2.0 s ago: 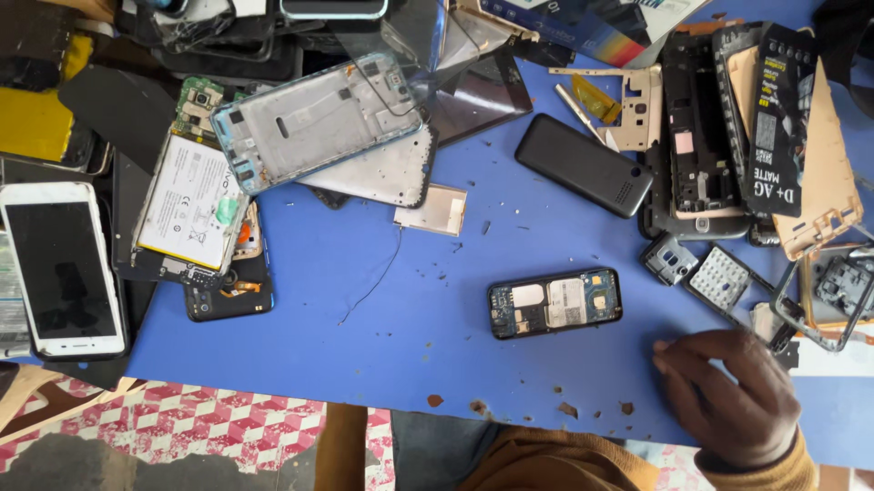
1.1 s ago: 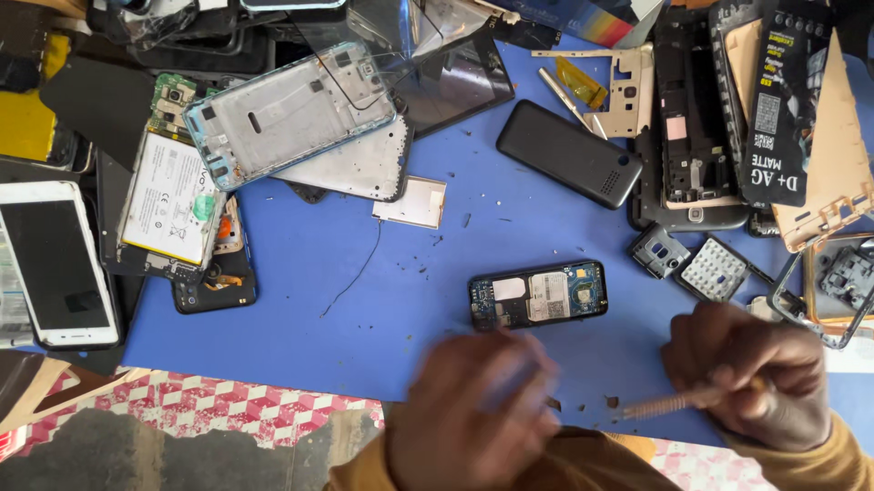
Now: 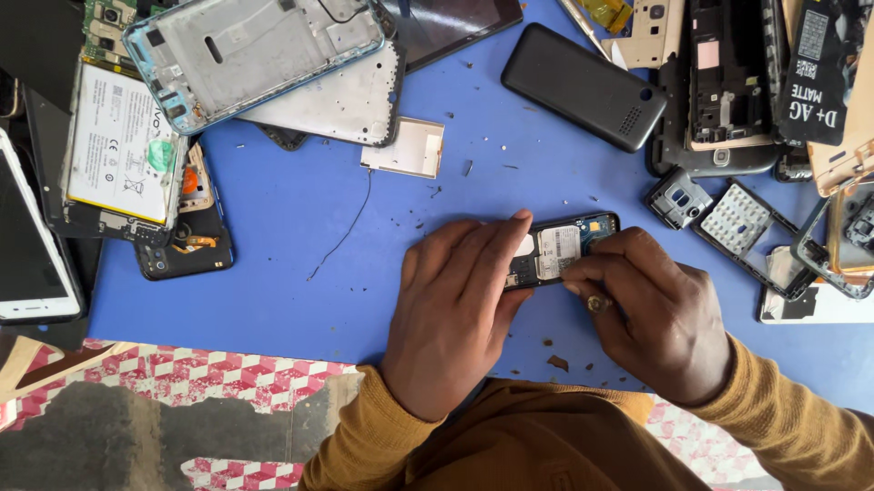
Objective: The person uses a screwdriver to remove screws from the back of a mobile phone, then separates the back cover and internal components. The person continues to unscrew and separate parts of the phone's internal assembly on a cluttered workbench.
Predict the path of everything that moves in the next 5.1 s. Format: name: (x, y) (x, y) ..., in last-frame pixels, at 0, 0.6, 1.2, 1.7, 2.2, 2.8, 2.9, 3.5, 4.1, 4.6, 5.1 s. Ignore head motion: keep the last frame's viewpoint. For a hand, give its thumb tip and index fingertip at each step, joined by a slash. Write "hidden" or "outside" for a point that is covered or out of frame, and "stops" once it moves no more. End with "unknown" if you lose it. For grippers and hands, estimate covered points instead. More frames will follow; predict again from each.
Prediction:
black keypad phone housing: (549, 251) (550, 252) (549, 255) (549, 254) (548, 256) (553, 253) (555, 255) (546, 253) (529, 263) (534, 262) (541, 276)
blue phone circuit board: (552, 251) (553, 252) (552, 255) (551, 255) (551, 256) (554, 253) (556, 255) (548, 253) (528, 261) (535, 262) (552, 248)
copper precision screwdriver: (594, 300) (597, 303) (591, 311) (609, 322) (615, 319) (738, 302) (747, 289) (659, 312) (603, 300) (598, 275) (644, 283)
thin black plastic strip: hidden hidden hidden hidden hidden (647, 250) (641, 234) (618, 220) stops
left hand: (525, 293)/(523, 210) (527, 293)/(520, 216) (526, 292)/(522, 221) (525, 296)/(520, 217) (527, 298)/(518, 227) (526, 300)/(521, 225) (531, 303)/(524, 226) (519, 296)/(517, 218) (521, 297)/(515, 217) (520, 298)/(502, 200) (521, 297)/(489, 191)
right hand: (583, 282)/(578, 268) (583, 283)/(579, 270) (579, 283)/(579, 272) (583, 292)/(573, 273) (588, 289)/(581, 278) (653, 255)/(665, 239) (665, 244)/(680, 226) (606, 256)/(603, 240) (546, 289)/(549, 254) (560, 241)/(556, 224) (613, 210)/(620, 216)

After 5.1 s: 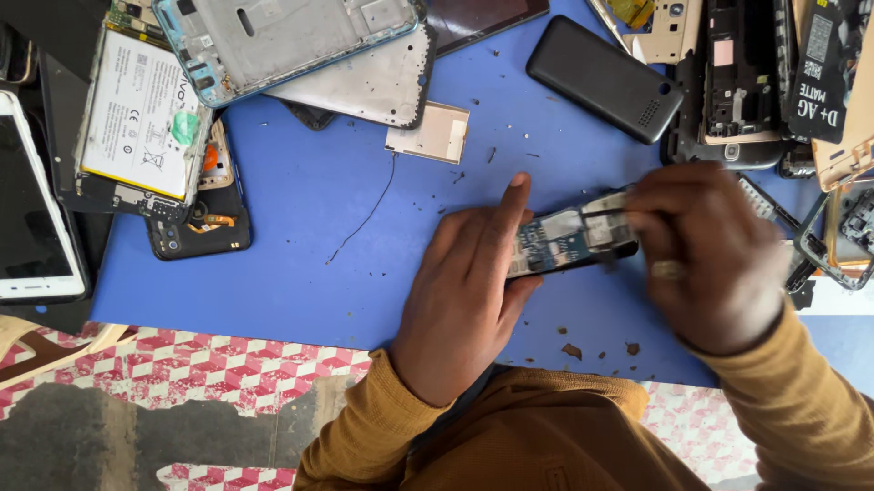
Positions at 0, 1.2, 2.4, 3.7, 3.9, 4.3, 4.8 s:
black keypad phone housing: (567, 259) (478, 259) (415, 229) (359, 210) stops
blue phone circuit board: (576, 233) (510, 229) (553, 203) (560, 238) (552, 224) (569, 212) (525, 223)
copper precision screwdriver: (665, 270) (678, 226) (727, 195) (691, 218) (692, 207) (716, 191) (632, 215)
left hand: (540, 284)/(518, 173) (455, 277)/(437, 201) (399, 270)/(356, 191) (510, 285)/(476, 230) (514, 293)/(463, 242) (348, 273)/(311, 244) (471, 322)/(441, 209)
right hand: (635, 199)/(642, 204) (640, 245)/(647, 202) (634, 239)/(660, 126) (641, 216)/(614, 204) (625, 214)/(628, 166) (626, 192)/(640, 162) (580, 219)/(579, 167)

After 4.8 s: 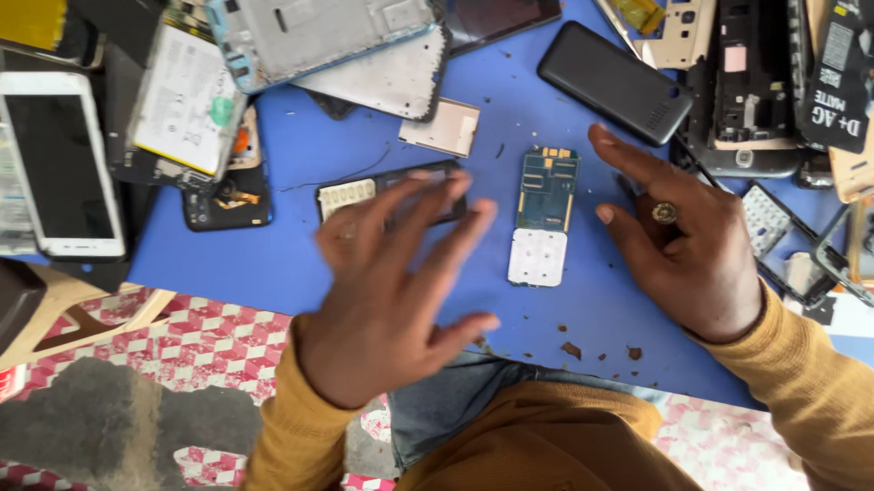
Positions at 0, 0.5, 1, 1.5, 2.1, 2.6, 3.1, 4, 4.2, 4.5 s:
blue phone circuit board: (544, 217) (544, 217) (563, 218) (561, 218) (561, 220) (563, 221) (567, 214) (549, 238) (543, 258) (580, 322)
copper precision screwdriver: (664, 214) (769, 227) (759, 281) (646, 260) (610, 241) (610, 254) (677, 237) (636, 206) stops
left hand: (493, 308)/(473, 191) (531, 313)/(655, 160) (530, 305)/(643, 175) (535, 297)/(603, 180) (537, 297)/(591, 180) (541, 298)/(593, 180) (537, 292)/(600, 185) (617, 303)/(594, 230) (590, 315)/(549, 196) (525, 347)/(537, 260)
right hand: (610, 216)/(612, 163) (778, 230)/(772, 222) (772, 259)/(799, 225) (616, 262)/(619, 236) (592, 239)/(606, 224) (591, 245)/(605, 230) (643, 229)/(652, 201) (609, 297)/(622, 247) (631, 312)/(642, 294) (626, 330)/(664, 362)

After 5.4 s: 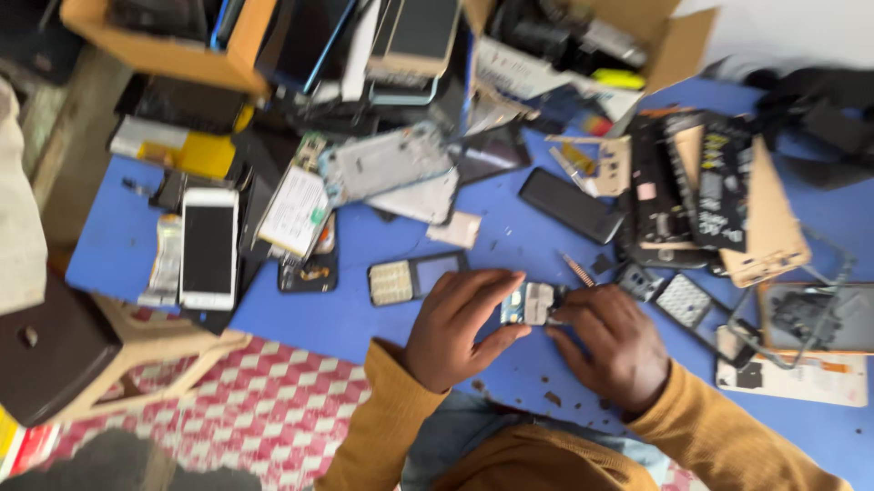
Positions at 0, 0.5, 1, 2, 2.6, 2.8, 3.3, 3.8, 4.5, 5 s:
blue phone circuit board: (535, 304) (531, 305) (537, 300) (540, 292) (568, 312) (559, 321) (546, 312) (549, 305) stops
gold phone cover with black D+ AG card: (733, 198) (733, 198) (733, 198) (733, 198) (733, 198) (733, 198) (733, 198) (733, 198) (749, 155) (844, 156)
left hand: (526, 330)/(520, 275) (522, 319)/(522, 272) (519, 310)/(522, 266) (527, 317)/(526, 268) (544, 346)/(544, 290) (534, 338)/(531, 279) (481, 354)/(479, 322) (462, 330)/(459, 315) (455, 319)/(457, 307) (457, 315)/(459, 305)
right hand: (554, 332)/(563, 314) (557, 333)/(571, 315) (620, 110)/(610, 79) (638, 81)/(632, 55) (569, 340)/(574, 288) (561, 346)/(568, 300) (556, 358)/(561, 330) (637, 340)/(655, 310) (782, 239)/(784, 175) outside

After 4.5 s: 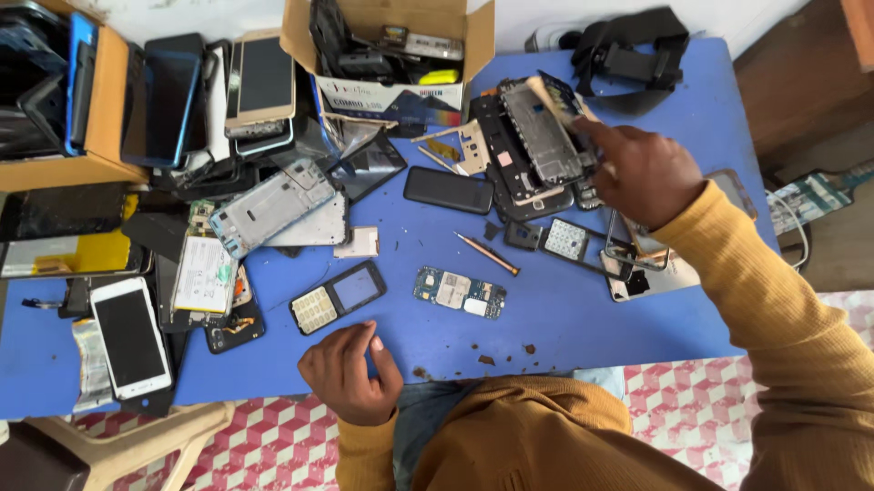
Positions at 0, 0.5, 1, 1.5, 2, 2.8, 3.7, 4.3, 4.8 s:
copper precision screwdriver: (488, 254) (488, 254) (488, 254) (488, 254) (488, 254) (488, 254) (571, 249) (518, 243) (521, 244)
gold phone cover with black D+ AG card: (563, 109) (622, 89) (618, 93) (597, 120) (599, 142) stops
left hand: (370, 334)/(367, 322) (372, 329)/(370, 320) (371, 329)/(371, 318) (374, 329)/(373, 318) (375, 328)/(374, 317) (388, 321)/(383, 308) (443, 316)/(417, 276) (447, 281)/(438, 280) (436, 279)/(429, 279)
right hand: (604, 168)/(584, 118) (667, 106)/(658, 69) (669, 117)/(656, 79) (638, 156)/(621, 113) (750, 165)/(757, 160) (656, 252)/(653, 249) (563, 242)/(566, 243) (504, 258)/(497, 187) (507, 249)/(504, 236)

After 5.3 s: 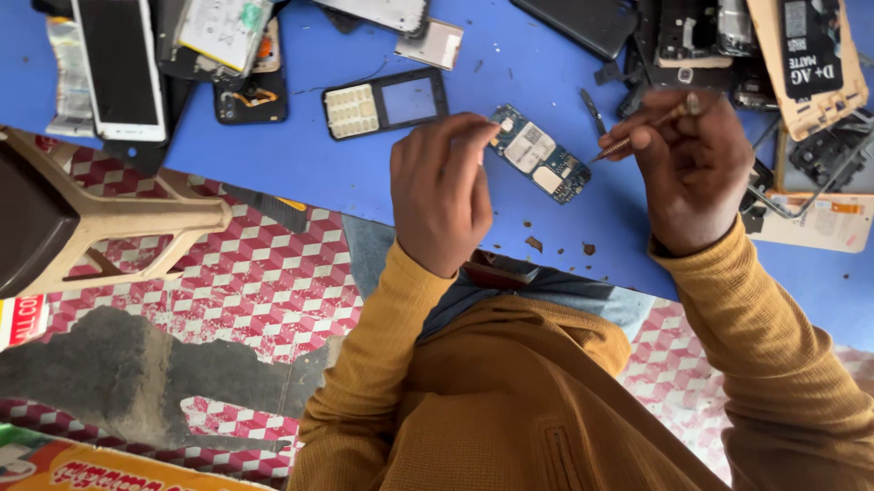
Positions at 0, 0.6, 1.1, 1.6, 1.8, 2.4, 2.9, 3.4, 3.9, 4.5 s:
copper precision screwdriver: (645, 131) (565, 168) (561, 164) (566, 178) (568, 184) (575, 202) (577, 199) (619, 188) (596, 180) (619, 139)
left hand: (471, 160)/(491, 127) (480, 179)/(490, 151) (480, 177)/(488, 159) (489, 181)/(498, 152) (493, 186)/(506, 165) (499, 184)/(510, 168) (518, 184)/(516, 145) (516, 180)/(508, 168) (499, 172)/(502, 162) (499, 166)/(500, 156)
right hand: (637, 127)/(650, 109) (566, 153)/(546, 138) (573, 149)/(557, 139) (571, 172)/(548, 155) (578, 174)/(544, 159) (586, 172)/(543, 144) (567, 164)/(550, 150) (633, 162)/(594, 161) (564, 190)/(559, 169) (586, 135)/(586, 131)

